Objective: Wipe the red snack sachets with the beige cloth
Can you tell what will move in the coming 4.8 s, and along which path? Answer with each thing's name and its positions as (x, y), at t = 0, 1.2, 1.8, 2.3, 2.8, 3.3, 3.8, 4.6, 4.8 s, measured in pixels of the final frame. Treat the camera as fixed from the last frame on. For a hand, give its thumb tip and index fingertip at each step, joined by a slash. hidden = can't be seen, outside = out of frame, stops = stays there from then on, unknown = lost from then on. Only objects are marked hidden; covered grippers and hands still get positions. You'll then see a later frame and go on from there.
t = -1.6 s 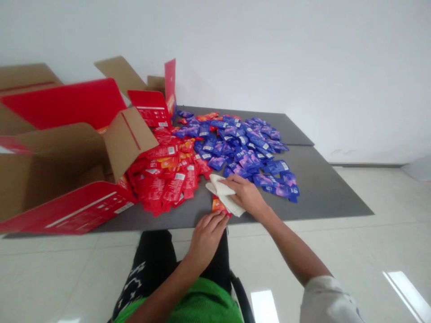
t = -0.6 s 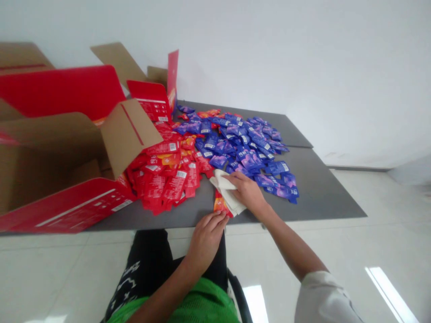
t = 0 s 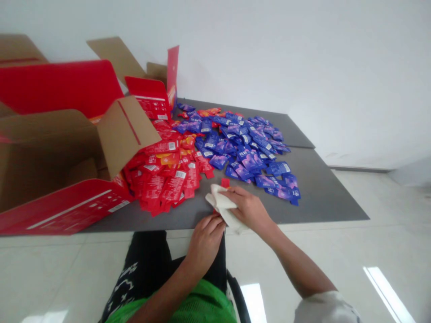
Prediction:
beige cloth: (225, 207) (226, 207) (230, 198) (229, 200) (229, 212) (230, 207) (227, 189) (236, 197) (256, 213)
red snack sachet: (225, 186) (226, 185) (221, 203) (220, 205) (227, 189) (223, 186) (220, 199) (221, 197) (227, 196)
left hand: (223, 228)/(229, 221) (224, 227)/(230, 220) (223, 227)/(230, 217) (224, 227)/(230, 217) (223, 227)/(230, 220) (223, 227)/(230, 218) (223, 227)/(230, 215) (229, 221)/(230, 210) (229, 195)/(227, 184)
right hand: (230, 202)/(219, 191) (230, 204)/(220, 193) (233, 195)/(224, 185) (231, 196)/(222, 187) (235, 210)/(224, 200) (235, 204)/(224, 193) (231, 186)/(224, 177) (241, 190)/(234, 181) (260, 207)/(256, 201)

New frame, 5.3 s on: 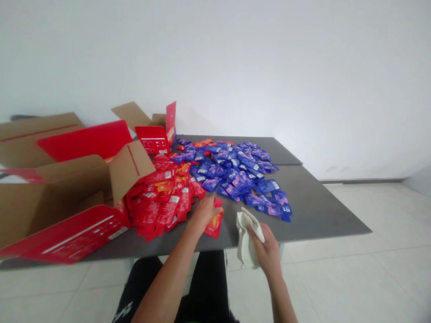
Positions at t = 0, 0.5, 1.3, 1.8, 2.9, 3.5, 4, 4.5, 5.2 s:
beige cloth: (248, 237) (249, 237) (216, 223) (215, 224) (216, 212) (221, 206) (216, 207) (219, 212) (217, 206)
red snack sachet: (215, 219) (217, 216) (210, 226) (214, 206) (212, 223) (214, 218) stops
left hand: (219, 208)/(217, 199) (214, 228)/(221, 229) (214, 252)/(221, 240) stops
right hand: (252, 229)/(248, 225) (251, 229)/(248, 225) (218, 218)/(209, 210) (220, 222)/(209, 213) (219, 212)/(212, 203) (223, 206)/(216, 197) (218, 206)/(212, 197) (222, 211)/(213, 203) (220, 205)/(213, 196)

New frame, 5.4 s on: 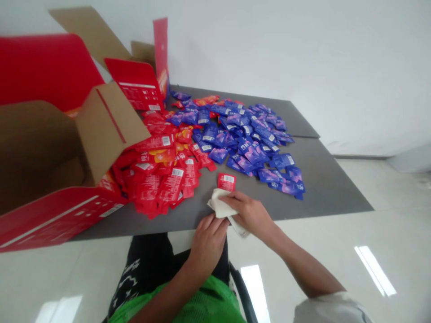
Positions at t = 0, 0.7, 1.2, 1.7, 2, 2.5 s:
beige cloth: (226, 209) (260, 193) (264, 193) (261, 194) stops
red snack sachet: (226, 185) (226, 189) (225, 185) (215, 171) hidden hidden
left hand: (226, 228)/(231, 220) (232, 208)/(232, 193) (231, 189)/(230, 190) (207, 178)/(212, 174) (170, 153)/(179, 134) (155, 146)/(161, 136)
right hand: (233, 205)/(220, 195) (262, 186)/(261, 180) (265, 186)/(263, 181) (262, 188)/(258, 183) stops

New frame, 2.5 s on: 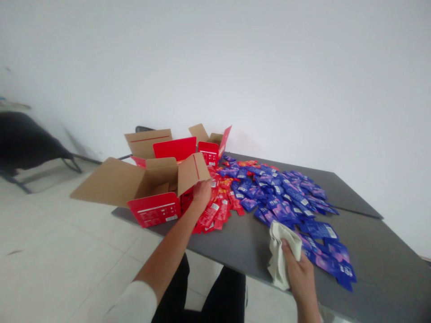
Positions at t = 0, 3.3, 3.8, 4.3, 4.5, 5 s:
beige cloth: (282, 253) hidden hidden (281, 243) (286, 255) (287, 254)
red snack sachet: hidden hidden hidden (254, 150) (273, 167) (248, 230)
left hand: (207, 185)/(212, 180) (233, 163)/(230, 161) unknown

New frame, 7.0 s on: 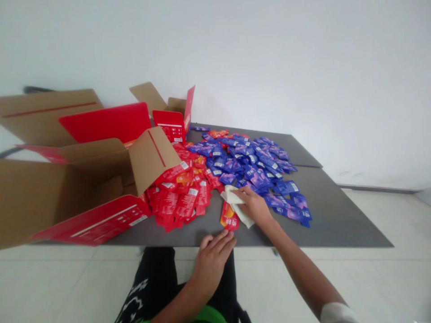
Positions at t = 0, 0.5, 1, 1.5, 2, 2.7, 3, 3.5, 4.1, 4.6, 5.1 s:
beige cloth: (237, 204) (236, 204) (235, 205) (233, 209) (234, 211) (230, 221) (233, 210) (234, 201) (243, 207) (272, 222) (271, 225)
red snack sachet: (229, 214) (229, 216) (229, 217) (228, 218) (227, 220) (233, 203) (227, 220) (230, 216) (231, 214) (234, 205) (233, 189)
left hand: (228, 246)/(237, 242) (227, 246)/(237, 242) (227, 245)/(237, 242) (227, 246)/(237, 242) (228, 246)/(236, 242) (228, 245)/(237, 241) (227, 246)/(236, 242) (227, 245)/(237, 242) (232, 243)/(238, 239) (240, 219)/(231, 207) (230, 196)/(229, 193)
right hand: (241, 205)/(230, 195) (240, 205)/(230, 194) (238, 206)/(227, 195) (238, 208)/(226, 198) (237, 209)/(227, 199) (234, 217)/(223, 209) (237, 209)/(226, 198) (237, 201)/(228, 191) (248, 203)/(241, 192) (273, 218)/(273, 212) (274, 220)/(271, 213)

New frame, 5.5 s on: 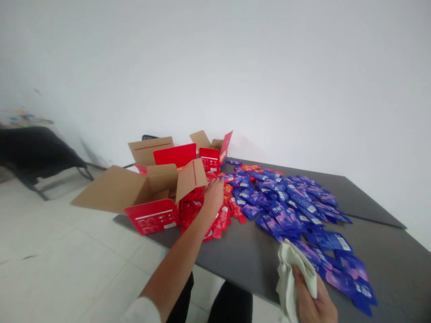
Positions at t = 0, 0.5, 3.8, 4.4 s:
red snack sachet: hidden hidden (277, 174) (243, 246)
left hand: (219, 186)/(224, 179) (219, 188)/(214, 183) (277, 179)/(280, 182) (246, 261)/(245, 262)

